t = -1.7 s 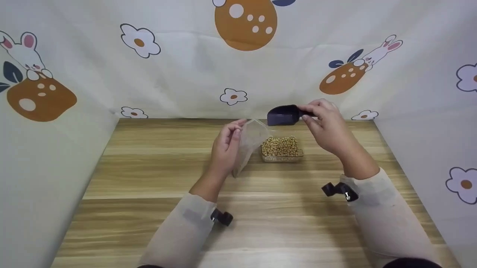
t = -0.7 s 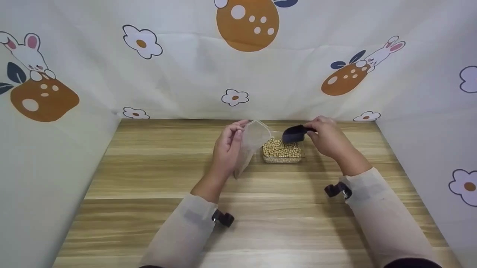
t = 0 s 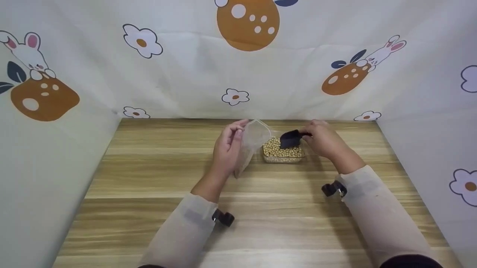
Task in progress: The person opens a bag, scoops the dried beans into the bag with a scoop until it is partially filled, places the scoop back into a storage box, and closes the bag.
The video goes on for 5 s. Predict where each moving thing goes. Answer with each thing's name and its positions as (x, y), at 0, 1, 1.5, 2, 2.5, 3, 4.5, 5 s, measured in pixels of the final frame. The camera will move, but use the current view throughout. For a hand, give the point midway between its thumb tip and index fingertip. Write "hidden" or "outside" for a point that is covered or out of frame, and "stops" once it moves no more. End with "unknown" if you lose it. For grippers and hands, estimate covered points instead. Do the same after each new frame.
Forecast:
black plastic scoop: (292, 138) (286, 142) (283, 142) (285, 141) (290, 139) (296, 133) (275, 123) (276, 123)
right hand: (298, 136) (290, 141) (287, 142) (291, 140) (300, 139) (306, 135) (287, 122) (288, 121)

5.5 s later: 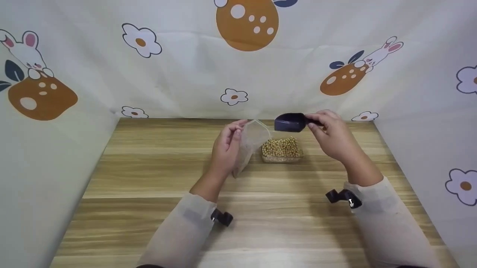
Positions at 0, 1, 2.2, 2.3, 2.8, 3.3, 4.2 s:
black plastic scoop: (292, 122) (296, 146) (285, 149) (284, 149) (281, 149) (283, 148) (292, 136)
right hand: (303, 123) (306, 145) (290, 148) (289, 149) (286, 151) (291, 148) (303, 138)

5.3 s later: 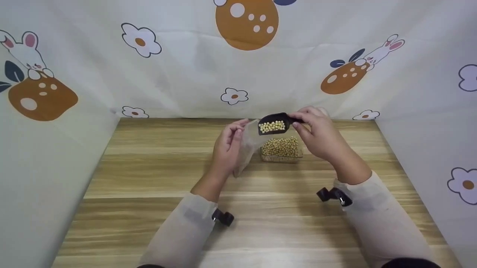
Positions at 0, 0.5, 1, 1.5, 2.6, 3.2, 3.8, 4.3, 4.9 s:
black plastic scoop: (276, 124) (273, 123) (279, 122) (294, 124) (291, 139) (287, 140) (280, 142) (278, 142) (283, 139)
right hand: (288, 122) (285, 120) (291, 120) (306, 124) (299, 137) (294, 138) (284, 141) (280, 141) (292, 139)

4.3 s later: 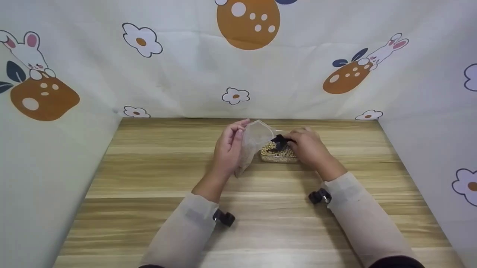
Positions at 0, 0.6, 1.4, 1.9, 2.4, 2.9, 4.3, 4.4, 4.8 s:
black plastic scoop: (279, 142) (284, 139) (294, 130) (287, 123) (277, 124) (275, 122) (301, 137) (300, 140) (297, 145)
right hand: (282, 142) (294, 139) (305, 132) (299, 124) (289, 122) (287, 121) (311, 136) (309, 139) (304, 142)

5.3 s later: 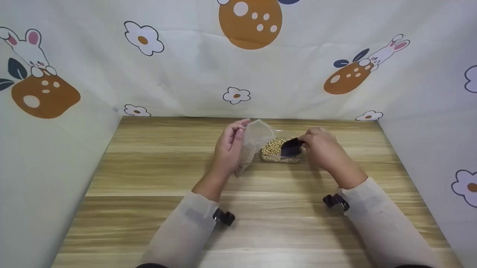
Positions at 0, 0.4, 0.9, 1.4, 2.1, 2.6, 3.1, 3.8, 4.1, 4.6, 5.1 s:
black plastic scoop: (292, 147) (291, 147) (286, 147) (277, 148) (283, 145) (292, 138) (293, 127) (276, 123) (272, 123) (274, 122) (293, 121)
right hand: (298, 145) (297, 144) (291, 145) (283, 148) (292, 144) (303, 140) (305, 129) (289, 121) (285, 120) (287, 120) (306, 122)

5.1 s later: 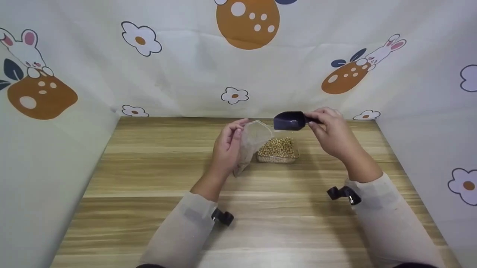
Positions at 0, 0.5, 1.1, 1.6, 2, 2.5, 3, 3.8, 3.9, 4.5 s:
black plastic scoop: (291, 121) (291, 129) (288, 138) (285, 141) (280, 141) (276, 143) (275, 143) (288, 137) (288, 135) (290, 123)
right hand: (304, 121) (302, 129) (295, 135) (293, 138) (287, 140) (279, 142) (279, 141) (298, 139) (299, 137) (302, 125)

